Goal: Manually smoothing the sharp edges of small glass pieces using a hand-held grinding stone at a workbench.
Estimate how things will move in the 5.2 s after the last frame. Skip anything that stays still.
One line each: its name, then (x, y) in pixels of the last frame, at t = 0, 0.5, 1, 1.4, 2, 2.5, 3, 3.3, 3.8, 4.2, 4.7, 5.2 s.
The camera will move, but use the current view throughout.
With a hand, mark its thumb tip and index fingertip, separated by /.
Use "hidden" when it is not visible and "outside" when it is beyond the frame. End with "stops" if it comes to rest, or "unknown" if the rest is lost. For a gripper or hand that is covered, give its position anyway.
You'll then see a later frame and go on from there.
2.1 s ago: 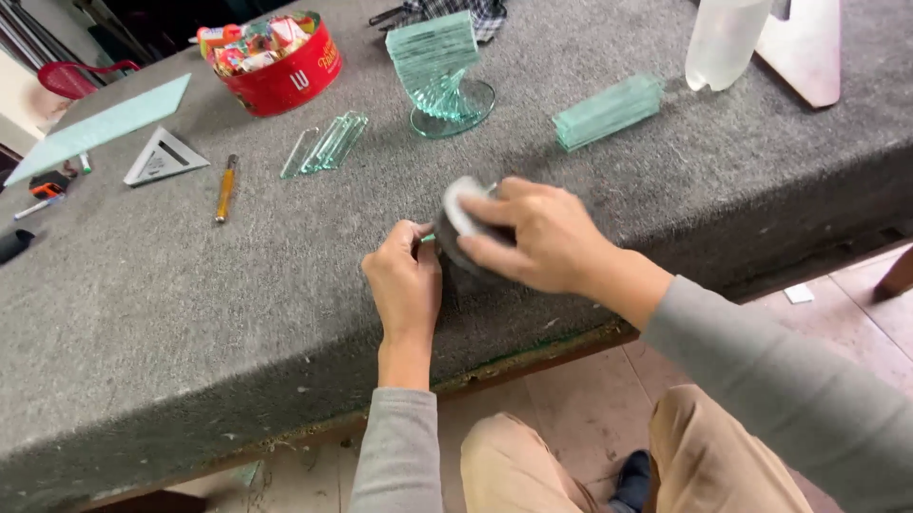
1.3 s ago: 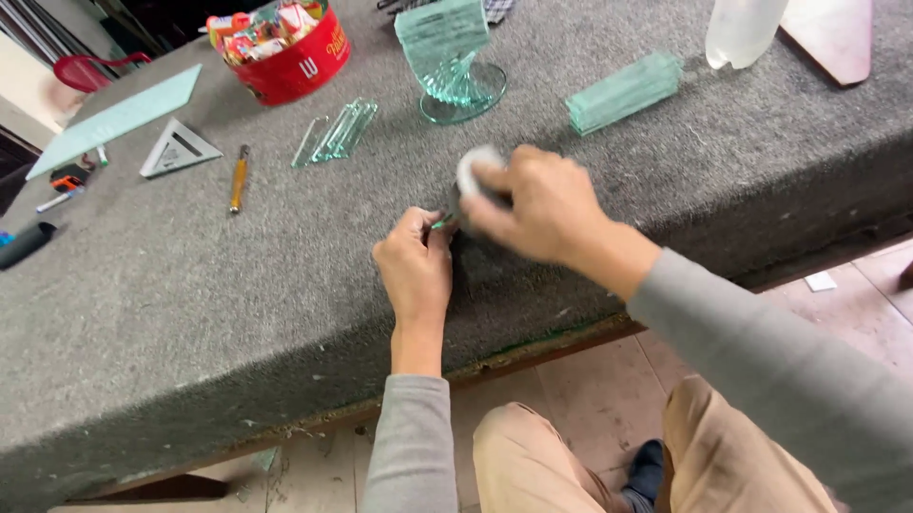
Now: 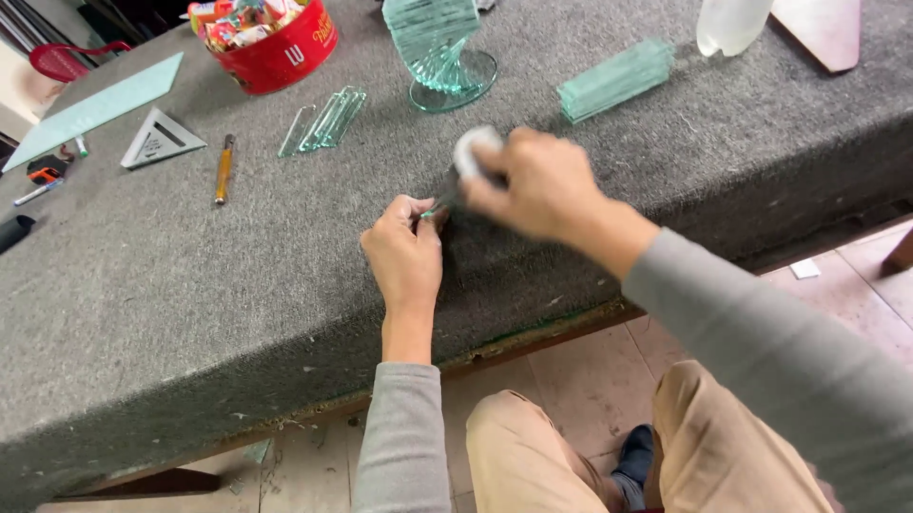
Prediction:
round grinding disc with white top: (481, 171) (521, 161) (523, 165) (524, 170) (427, 197) (485, 163) (492, 155) (484, 150) (454, 176) (453, 177) (476, 170) (489, 172)
small clear glass strip: (444, 204) (447, 188) (438, 193) (433, 186) (437, 194) (441, 201) (440, 192) (437, 189) (426, 201) (425, 208) (439, 201) (444, 202)
left hand: (434, 217)/(438, 223) (423, 202)/(427, 215) (429, 208)/(413, 190) (415, 205)/(416, 193) (422, 208)/(428, 217) (426, 210)/(436, 219) (425, 208)/(437, 219) (422, 212)/(431, 220) (427, 212)/(436, 223) (429, 212)/(432, 236) (431, 214)/(434, 233) (432, 215)/(436, 230)
right hand: (467, 197)/(474, 166) (505, 162)/(518, 132) (513, 167)/(526, 130) (515, 172)/(524, 135) (432, 215)/(433, 173) (463, 179)/(471, 150) (468, 174)/(479, 153) (466, 179)/(473, 147) (460, 200)/(460, 163) (451, 202)/(449, 165) (458, 198)/(463, 161) (469, 189)/(480, 164)

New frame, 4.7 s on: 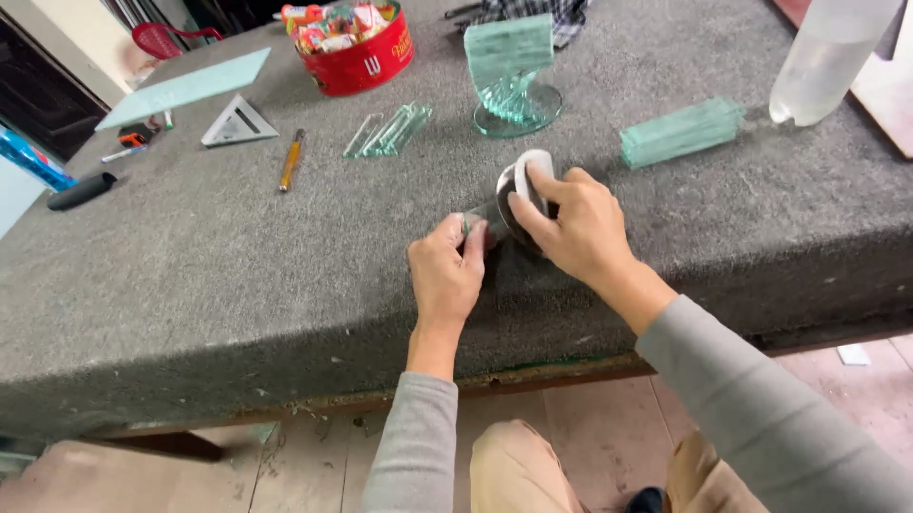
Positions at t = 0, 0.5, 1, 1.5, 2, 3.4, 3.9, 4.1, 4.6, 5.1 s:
round grinding disc with white top: (528, 194) (540, 198) (541, 195) (530, 194) (570, 197) (531, 245) (536, 222) (562, 200) (511, 222) (507, 255)
small clear glass strip: (488, 218) (492, 219) (493, 212) (490, 217) (507, 213) (494, 235) (492, 229) (504, 221) (480, 229) (525, 221)
left hand: (478, 228)/(477, 247) (478, 229)/(479, 244) (478, 228)/(478, 247) (477, 230)/(479, 250) (484, 223)/(487, 223) (487, 231)/(494, 227) (482, 228)/(487, 223) (480, 226)/(483, 222) (483, 226)/(490, 227) (484, 233)/(490, 236)
right hand: (506, 218)/(516, 184) (518, 211)/(531, 188) (517, 214)/(532, 182) (517, 216)/(525, 182) (565, 188)/(569, 162) (537, 240)/(532, 210) (543, 231)/(537, 200) (542, 217)/(540, 193) (524, 228)/(520, 203) (513, 249)/(508, 215)

